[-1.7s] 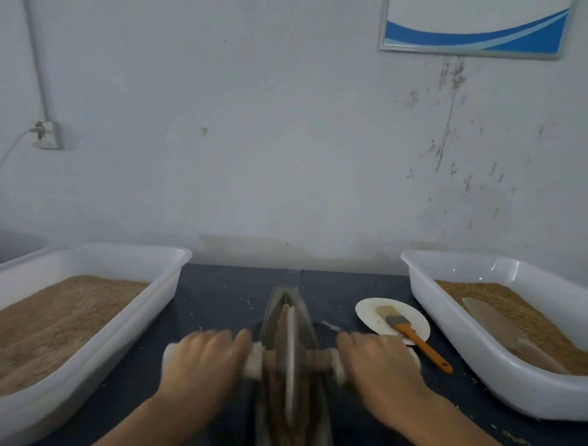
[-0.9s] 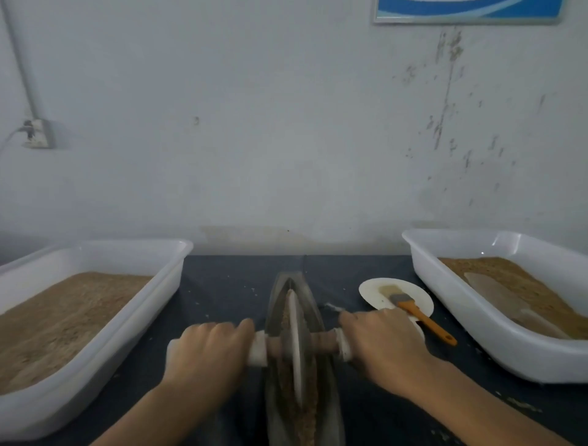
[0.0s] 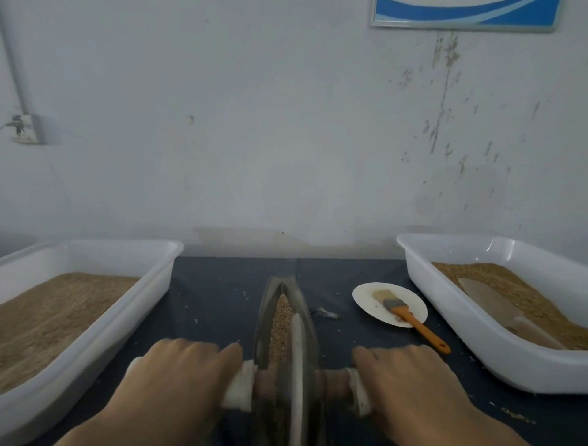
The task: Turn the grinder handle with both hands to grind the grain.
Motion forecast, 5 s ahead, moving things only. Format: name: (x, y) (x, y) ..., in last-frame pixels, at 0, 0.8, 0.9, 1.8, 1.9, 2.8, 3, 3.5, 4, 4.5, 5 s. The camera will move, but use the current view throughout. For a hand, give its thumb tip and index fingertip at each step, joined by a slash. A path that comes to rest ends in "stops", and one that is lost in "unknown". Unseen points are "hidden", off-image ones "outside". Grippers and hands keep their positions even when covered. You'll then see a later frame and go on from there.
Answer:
metal grinding wheel with two white handles: (296, 383) (291, 386) (288, 370) (292, 342) (290, 315) (280, 317) (288, 378) (289, 311) (295, 346) (297, 374) (287, 311)
left hand: (230, 384)/(229, 365) (237, 391)/(227, 372) (235, 379)/(229, 363) (239, 341)/(235, 329) (241, 316)/(239, 306) (238, 332)/(229, 327) (220, 403)/(214, 373) (242, 311)/(236, 301) (240, 341)/(234, 330) (232, 381)/(228, 362) (243, 322)/(240, 311)
right hand: (355, 389)/(349, 367) (353, 379)/(344, 356) (340, 365)/(334, 345) (330, 343)/(334, 329) (324, 323)/(331, 309) (333, 325)/(329, 310) (354, 383)/(349, 360) (323, 318)/(329, 305) (332, 342)/(335, 332) (342, 378)/(343, 361) (321, 321)/(326, 311)

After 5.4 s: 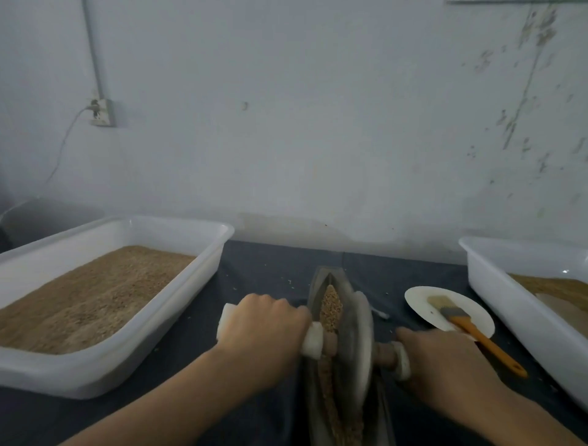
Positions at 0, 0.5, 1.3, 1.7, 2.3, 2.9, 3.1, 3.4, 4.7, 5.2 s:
metal grinding wheel with two white handles: (357, 349) (349, 366) (351, 369) (335, 298) (339, 311) (341, 368) (331, 311) (330, 331) (331, 302) (343, 335)
left hand: (294, 332)/(293, 319) (290, 365)/(290, 344) (280, 361)/(278, 350) (299, 296)/(293, 292) (294, 306)/(289, 300) (272, 372)/(271, 356) (293, 312)/(280, 310) (289, 336)/(278, 328) (299, 301)/(291, 292) (298, 322)/(295, 309)
right hand: (388, 359)/(396, 351) (402, 390)/(406, 371) (429, 415)/(430, 388) (375, 305)/(381, 294) (378, 324)/(390, 315) (416, 396)/(416, 370) (383, 318)/(385, 308) (390, 354)/(387, 331) (382, 311)/(381, 296) (385, 350)/(392, 335)

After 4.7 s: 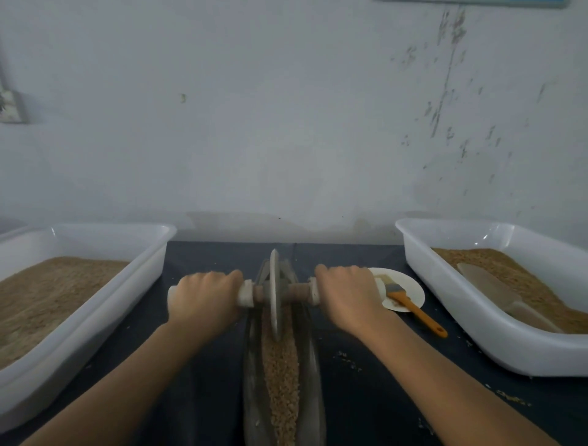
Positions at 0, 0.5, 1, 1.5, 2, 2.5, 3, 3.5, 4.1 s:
metal grinding wheel with two white handles: (276, 293) (286, 323) (289, 364) (283, 297) (278, 306) (287, 361) (282, 299) (282, 310) (280, 355)
left hand: (245, 295)/(234, 288) (242, 316)/(237, 304) (226, 390)/(231, 351) (242, 302)/(240, 292) (240, 311)/(237, 300) (225, 362)/(225, 346) (234, 304)/(237, 289) (236, 307)/(231, 296) (223, 365)/(222, 338)
right hand: (325, 296)/(323, 282) (327, 332)/(331, 317) (345, 384)/(347, 362) (318, 309)/(321, 293) (322, 311)/(320, 294) (339, 371)/(335, 350) (319, 308)/(322, 291) (323, 320)/(325, 303) (344, 365)/(337, 338)

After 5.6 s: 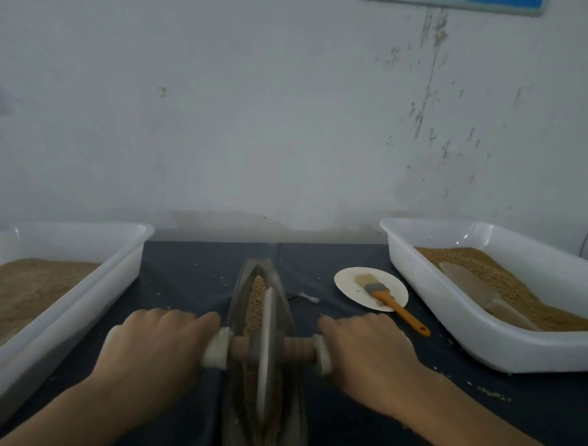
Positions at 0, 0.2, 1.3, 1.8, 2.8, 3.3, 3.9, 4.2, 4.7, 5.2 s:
metal grinding wheel with two white handles: (266, 350) (263, 294) (255, 356) (253, 295) (265, 369) (267, 297) (256, 298) (257, 344) (258, 286) (273, 358)
left hand: (199, 365)/(199, 344) (216, 296)/(213, 286) (207, 380)/(201, 345) (216, 308)/(208, 298) (207, 373)/(202, 344) (221, 310)/(221, 287) (216, 308)/(207, 299) (200, 361)/(194, 347) (216, 293)/(210, 285) (201, 383)/(202, 350)
right hand: (321, 365)/(324, 344) (305, 301)/(307, 286) (325, 347)/(318, 329) (303, 289)/(300, 275) (326, 378)/(323, 358) (302, 307)/(306, 294) (306, 293)/(302, 278) (314, 355)/(307, 329) (302, 290)/(303, 275) (319, 373)/(324, 353)

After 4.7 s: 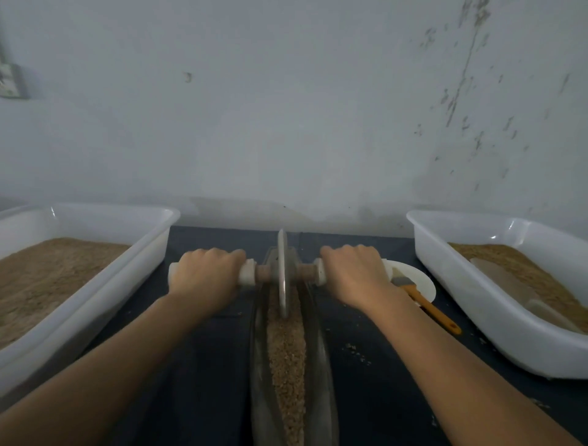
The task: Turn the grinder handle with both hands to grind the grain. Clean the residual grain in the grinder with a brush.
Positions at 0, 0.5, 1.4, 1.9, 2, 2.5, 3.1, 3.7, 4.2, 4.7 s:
metal grinding wheel with two white handles: (283, 273) (300, 345) (291, 292) (296, 360) (297, 351) (288, 328) (291, 283) (281, 283) (301, 352) (291, 313)
left hand: (241, 278)/(236, 270) (229, 365)/(231, 333) (243, 293)/(235, 282) (218, 368)/(214, 342) (226, 349)/(221, 328) (231, 331)/(224, 318) (241, 279)/(238, 272) (235, 288)/(228, 287) (218, 354)/(219, 335) (219, 336)/(225, 315)
right hand: (328, 280)/(328, 264) (346, 362)/(352, 344) (336, 301)/(336, 288) (361, 367)/(355, 344) (350, 353)/(349, 334) (345, 339)/(343, 318) (327, 292)/(334, 280) (336, 292)/(335, 276) (352, 354)/(355, 338) (332, 347)/(336, 292)

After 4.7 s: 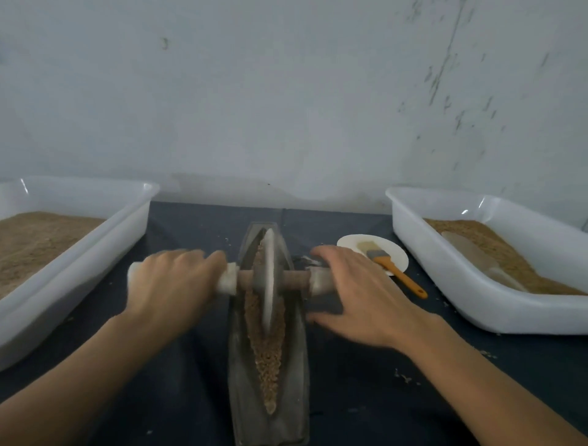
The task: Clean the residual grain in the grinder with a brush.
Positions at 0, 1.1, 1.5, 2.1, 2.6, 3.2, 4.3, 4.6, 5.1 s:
metal grinding wheel with two white handles: (269, 280) (225, 236) (193, 219) (200, 222) (191, 216) (207, 225) (213, 232) stops
orange-handled brush: (391, 267) (310, 227) (281, 247) (275, 243) (268, 251) (272, 242) (259, 279) (284, 283) (278, 312)
left hand: (200, 303)/(205, 282) (188, 267)/(179, 279) (173, 262)/(172, 264) (176, 259)/(174, 268) (173, 259)/(168, 268) (179, 263)/(178, 267) (185, 269)/(183, 272) (187, 274)/(181, 276) (189, 276)/(180, 278)
right hand: (307, 309)/(311, 260) (340, 224)/(327, 224) (287, 247)/(286, 251) (282, 237)/(291, 250) (275, 243)/(286, 257) (284, 230)/(293, 244) (271, 278)/(267, 278) (302, 250)/(300, 251) (274, 261)/(289, 271)

